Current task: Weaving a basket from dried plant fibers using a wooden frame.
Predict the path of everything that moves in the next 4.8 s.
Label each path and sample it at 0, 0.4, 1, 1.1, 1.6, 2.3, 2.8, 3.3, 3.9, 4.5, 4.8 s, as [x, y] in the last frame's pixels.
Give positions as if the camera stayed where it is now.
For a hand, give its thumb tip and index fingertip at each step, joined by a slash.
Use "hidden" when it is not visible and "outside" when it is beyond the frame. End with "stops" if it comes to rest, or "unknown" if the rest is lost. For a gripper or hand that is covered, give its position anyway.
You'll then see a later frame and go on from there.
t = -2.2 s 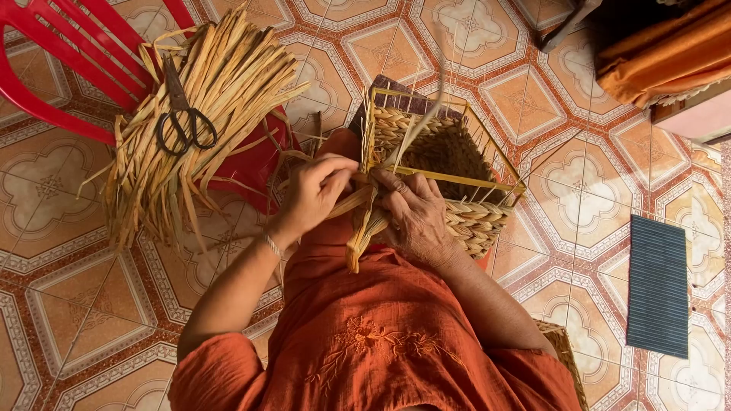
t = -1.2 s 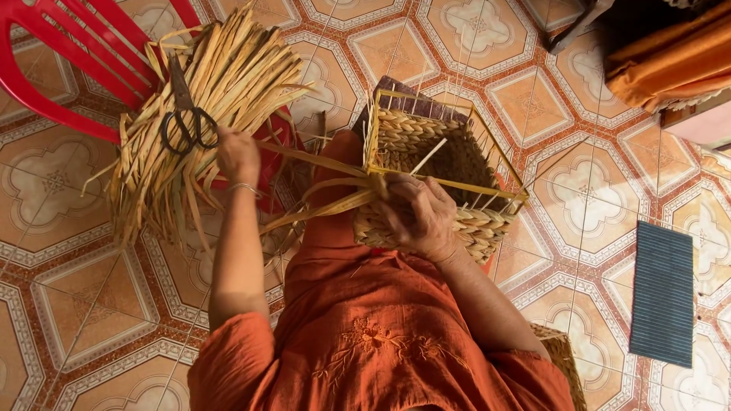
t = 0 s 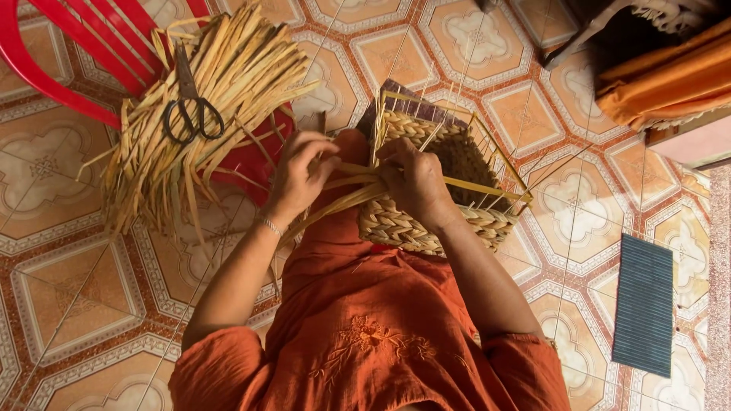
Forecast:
partly woven basket on a frame: [441, 177] [441, 176] [441, 176] [442, 177] [438, 178] [438, 153] [393, 180] [398, 183] [394, 184] stops
left hand: [339, 157]/[333, 151] [354, 205]/[347, 188] [361, 198]/[357, 174] [362, 211]/[352, 187] [355, 157]/[360, 151] [327, 131]/[322, 121] [322, 181]/[307, 172] [354, 197]/[353, 162] [436, 197]/[447, 178] [484, 198]/[486, 195] [478, 222]/[485, 201]
right hand: [382, 166]/[383, 153] [381, 167]/[377, 156] [381, 167]/[381, 161] [384, 167]/[380, 164] [373, 172]/[385, 168] [551, 126]/[592, 138] [501, 189]/[504, 174] [492, 185]/[497, 172] [501, 187]/[495, 187] [497, 191]/[491, 183] [486, 176]/[489, 177]

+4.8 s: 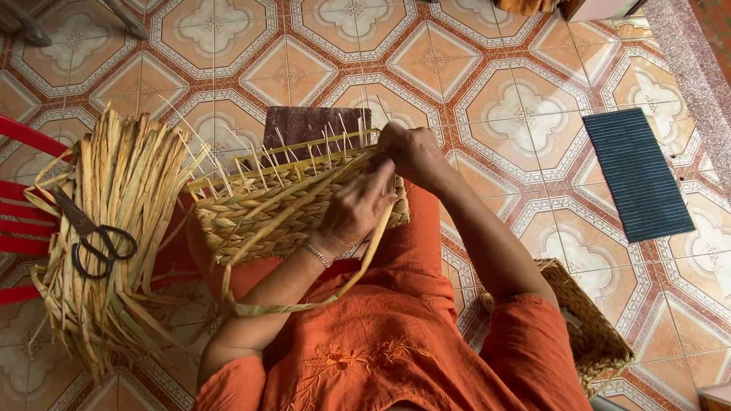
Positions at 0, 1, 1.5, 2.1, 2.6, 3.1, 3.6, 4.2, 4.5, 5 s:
left hand: [390, 191]/[383, 170] [359, 209]/[356, 184] [366, 147]/[366, 147] [336, 187]/[324, 159] [292, 191]/[277, 181] [299, 174]/[298, 166] [355, 159]/[354, 145] [325, 181]/[314, 158] [307, 199]/[300, 201] [312, 227]/[303, 215]
right hand: [378, 147]/[383, 146] [370, 151]/[365, 140] [382, 157]/[381, 158] [366, 169]/[368, 170] [368, 153]/[377, 145] [355, 172]/[355, 165] [364, 165]/[362, 159] [347, 169]/[357, 171] [350, 155]/[355, 167] [350, 161]/[337, 156]

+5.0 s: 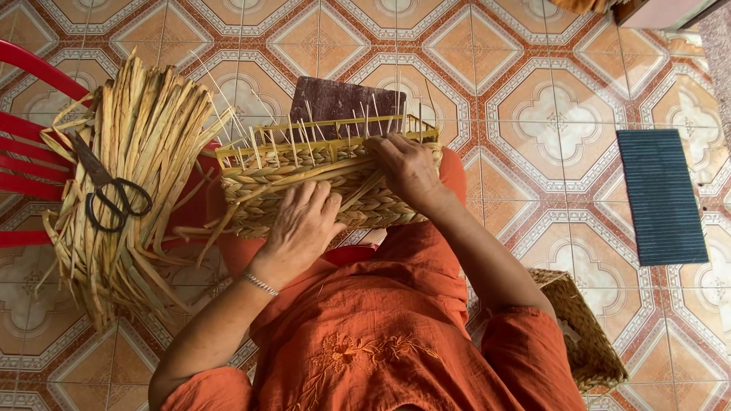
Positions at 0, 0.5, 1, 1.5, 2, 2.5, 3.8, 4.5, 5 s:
left hand: [333, 211]/[326, 198] [352, 187]/[356, 177] [364, 170]/[366, 166] [286, 165]/[287, 168] [282, 188]/[281, 192] [342, 220]/[321, 193] [304, 169]/[293, 153] [320, 207]/[301, 194] [230, 171]/[229, 163]
right hand: [381, 149]/[368, 141] [380, 152]/[381, 152] [376, 147]/[374, 145] [373, 143]/[379, 153] [375, 142]/[376, 150] [375, 149]/[354, 145] [355, 152]/[358, 154] [347, 155]/[336, 143] [350, 169]/[350, 162]

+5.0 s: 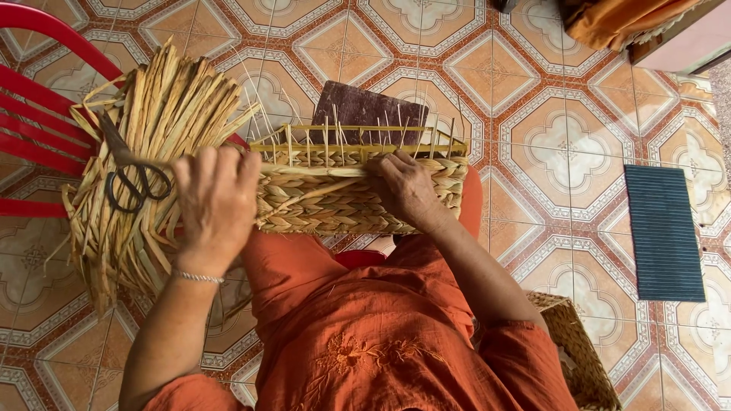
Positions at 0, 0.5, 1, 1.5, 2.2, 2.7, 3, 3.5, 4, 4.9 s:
left hand: [255, 166]/[255, 157] [357, 172]/[364, 159] [338, 159]/[356, 165] [377, 171]/[393, 174] [283, 116]/[283, 90] [326, 149]/[318, 153] [316, 146]/[315, 160] [305, 171]/[311, 163] [340, 123]/[331, 133] [303, 176]/[294, 196]
right hand: [369, 175]/[370, 168] [373, 198]/[380, 175] [389, 193]/[384, 183] [383, 205]/[379, 175] [384, 184]/[375, 169] [437, 193]/[436, 187] [463, 167]/[465, 149] [455, 155]/[462, 151] [416, 143]/[418, 124] [363, 140]/[362, 139]

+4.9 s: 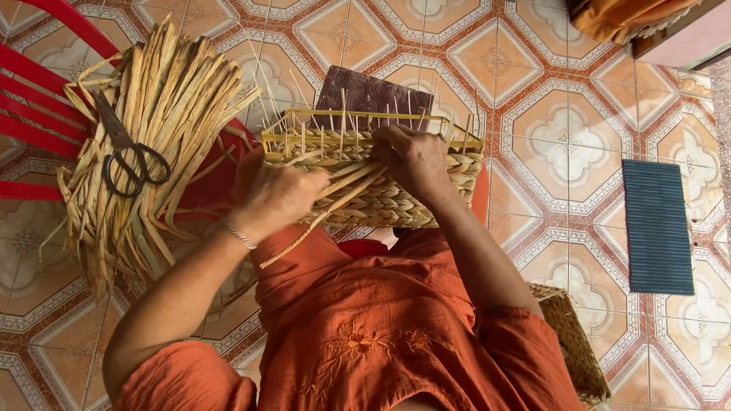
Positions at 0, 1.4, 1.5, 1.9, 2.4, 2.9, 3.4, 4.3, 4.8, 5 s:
partly woven basket on a frame: [371, 171] [358, 143] [362, 143] [374, 162] [374, 173] [376, 176] [369, 177] [378, 174] stops
dried plant fiber strand: hidden [218, 90] [208, 73] [185, 70] [281, 170] [286, 190] [256, 133] [295, 141] [297, 153] [303, 173]
left hand: [312, 174]/[303, 194] [218, 109]/[219, 107] [214, 75]/[213, 77] outside/[240, 1] [330, 165]/[327, 163] [335, 211]/[323, 198] [318, 144]/[315, 137] [361, 181]/[361, 179] [320, 140]/[324, 139] [327, 164]/[336, 161]
right hand: [376, 140]/[375, 138] [367, 134]/[366, 115] [370, 134]/[370, 119] [395, 130]/[386, 122] [383, 156]/[379, 144] [383, 149]/[370, 150] [362, 168]/[354, 156] [360, 149]/[363, 148] [367, 152]/[371, 156] [371, 145]/[372, 152]

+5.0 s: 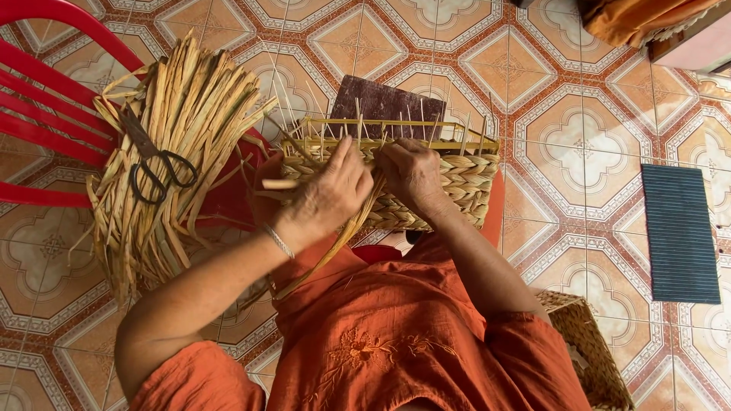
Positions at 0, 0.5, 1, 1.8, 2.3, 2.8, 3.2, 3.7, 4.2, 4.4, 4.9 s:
dried plant fiber strand: [314, 177] [233, 165] [252, 166] [278, 152] [278, 166] [275, 171] [273, 172] [268, 155] [303, 165] [304, 193] [318, 227]
left hand: [337, 169]/[347, 166] [285, 169]/[268, 149] [308, 163]/[319, 148] [337, 157]/[349, 159] [309, 172]/[304, 157] [309, 166]/[295, 157] [313, 175]/[314, 170] [351, 189]/[352, 178] [343, 161]/[350, 158] [358, 191]/[357, 184] [314, 165]/[312, 158]
right hand: [380, 149]/[381, 156] [377, 145]/[376, 133] [362, 165]/[357, 160] [373, 149]/[371, 152] [362, 147]/[365, 155] [371, 140]/[365, 142] [358, 162]/[350, 147] [356, 155]/[361, 157] [358, 160]/[352, 152] [352, 153]/[357, 152] [355, 155]/[360, 158]

